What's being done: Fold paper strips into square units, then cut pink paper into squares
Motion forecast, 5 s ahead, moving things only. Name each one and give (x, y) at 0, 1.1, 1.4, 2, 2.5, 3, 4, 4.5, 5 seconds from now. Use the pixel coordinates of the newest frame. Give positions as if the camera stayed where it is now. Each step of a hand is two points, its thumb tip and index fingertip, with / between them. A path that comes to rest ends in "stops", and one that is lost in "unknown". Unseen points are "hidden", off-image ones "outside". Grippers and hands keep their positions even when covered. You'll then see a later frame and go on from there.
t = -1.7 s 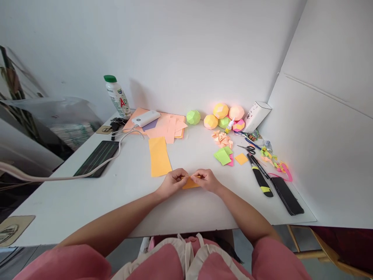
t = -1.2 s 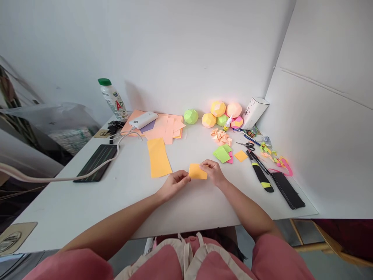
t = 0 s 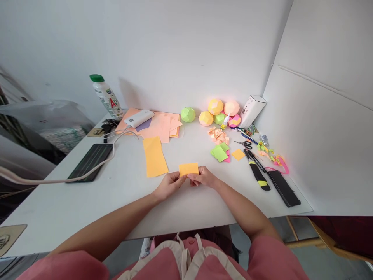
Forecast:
orange paper strip: (189, 170) (231, 146) stops
orange paper strip: (154, 156) (155, 154) (157, 155) (168, 157) (185, 180) (192, 179) (188, 180) (185, 177) (183, 175)
left hand: (188, 175)/(179, 184) (168, 173)/(163, 165) (169, 174)/(166, 168) (174, 173)/(175, 178) (187, 177)/(183, 184) (190, 184)/(186, 173) (188, 197)/(189, 191) (185, 193)/(190, 190) (187, 195)/(191, 186)
right hand: (188, 176)/(194, 182) (210, 152)/(210, 155) (203, 160)/(203, 159) (207, 159)/(204, 158) (191, 178)/(191, 179) (198, 173)/(198, 174) (197, 178)/(193, 178) (199, 178)/(193, 177) (199, 178)/(192, 175)

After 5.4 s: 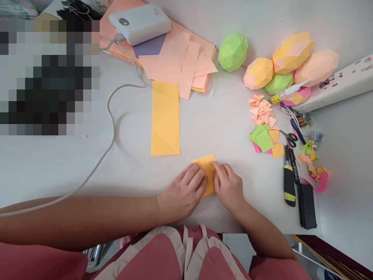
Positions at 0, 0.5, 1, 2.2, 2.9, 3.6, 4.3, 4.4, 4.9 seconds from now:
left hand: (200, 189)/(207, 179) (200, 190)/(208, 178) (200, 190)/(207, 177) (200, 189)/(207, 177) (201, 189)/(206, 177) (203, 187)/(206, 178) (207, 184)/(206, 175) (209, 186)/(207, 174) (210, 191)/(203, 172)
right hand: (220, 171)/(212, 163) (220, 171)/(212, 162) (220, 171)/(212, 162) (220, 171)/(213, 163) (219, 170)/(212, 162) (219, 170)/(212, 162) (216, 170)/(212, 161) (215, 172)/(212, 161) (213, 184)/(221, 165)

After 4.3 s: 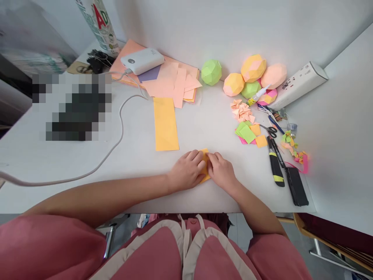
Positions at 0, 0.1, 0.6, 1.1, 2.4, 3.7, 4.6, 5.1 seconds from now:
left hand: (204, 173)/(202, 166) (206, 174)/(203, 165) (207, 179)/(200, 164) (206, 179)/(201, 165) (210, 177)/(203, 164) (202, 184)/(203, 163) (201, 176)/(199, 166) (201, 165)/(196, 166)
right hand: (210, 161)/(206, 156) (209, 163)/(206, 155) (209, 173)/(214, 157) (214, 174)/(218, 153) (204, 177)/(206, 151) (212, 177)/(209, 178) (212, 171)/(205, 169) (214, 161)/(211, 162)

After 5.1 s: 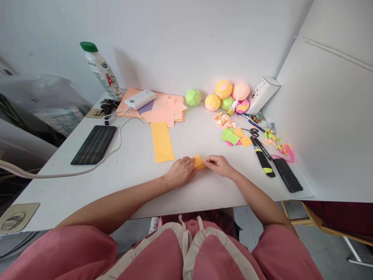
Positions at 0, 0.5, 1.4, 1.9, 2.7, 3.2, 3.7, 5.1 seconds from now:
orange paper strip: (199, 163) (194, 163) (197, 174) (196, 173) (197, 173) stops
left hand: (196, 169)/(192, 171) (191, 172)/(189, 174) (197, 186)/(193, 182) (193, 184)/(195, 180) (197, 188)/(198, 182) (197, 190)/(197, 186) (196, 188)/(198, 184) (199, 192)/(201, 179)
right hand: (206, 163)/(204, 165) (201, 157)/(198, 159) (205, 167)/(201, 169) (206, 168)/(202, 171) (203, 166)/(199, 166) (202, 165)/(201, 168) (203, 165)/(201, 169) (207, 167)/(199, 165)

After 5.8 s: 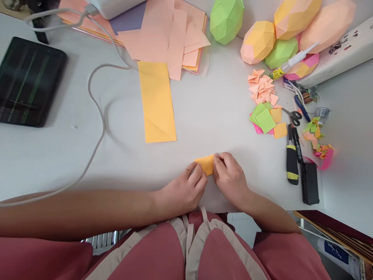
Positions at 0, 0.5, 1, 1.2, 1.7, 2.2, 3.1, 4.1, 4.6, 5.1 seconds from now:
orange paper strip: (205, 165) (207, 164) (210, 162) (210, 160) (211, 162) (210, 184) (215, 177) (215, 158) (215, 158) (213, 151)
left hand: (202, 187)/(203, 179) (201, 206)/(206, 179) (206, 181)/(199, 180) (206, 174)/(199, 177) (206, 172)/(199, 175) (205, 182)/(200, 188) (212, 173)/(205, 169) (217, 168)/(209, 164) (215, 174)/(208, 168) (214, 165)/(206, 163)
right hand: (218, 163)/(212, 157) (213, 166)/(216, 153) (218, 166)/(214, 165) (213, 172)/(212, 175) (214, 170)/(213, 173) (217, 178)/(216, 184) (218, 169)/(217, 173) (213, 168)/(219, 147) (216, 170)/(221, 146) (227, 161)/(232, 142)

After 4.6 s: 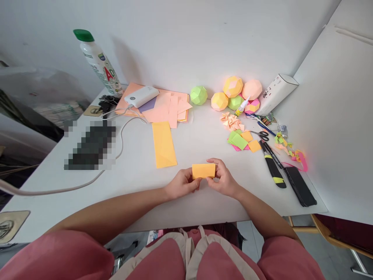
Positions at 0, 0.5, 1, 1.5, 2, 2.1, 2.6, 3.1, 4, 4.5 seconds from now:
orange paper strip: (203, 170) (201, 165) (203, 167) (235, 141) stops
orange paper strip: (164, 145) (164, 145) (164, 145) (164, 145) (212, 161) (211, 161) (211, 168) (203, 167) (203, 173) (203, 177)
left hand: (205, 181)/(201, 180) (203, 175)/(199, 177) (203, 176)/(201, 175) (194, 174)/(193, 163) (198, 185)/(207, 175) (199, 185)/(207, 172) (200, 193)/(210, 182) (201, 182)/(199, 184) (202, 197)/(208, 192) (201, 202)/(207, 186)
right hand: (207, 180)/(206, 162) (214, 171)/(213, 157) (211, 170)/(210, 159) (238, 146)/(244, 139) (206, 173)/(203, 164) (204, 181)/(199, 169) (209, 175)/(211, 179) (212, 169)/(206, 177) (209, 167)/(211, 162) (208, 171)/(209, 166)

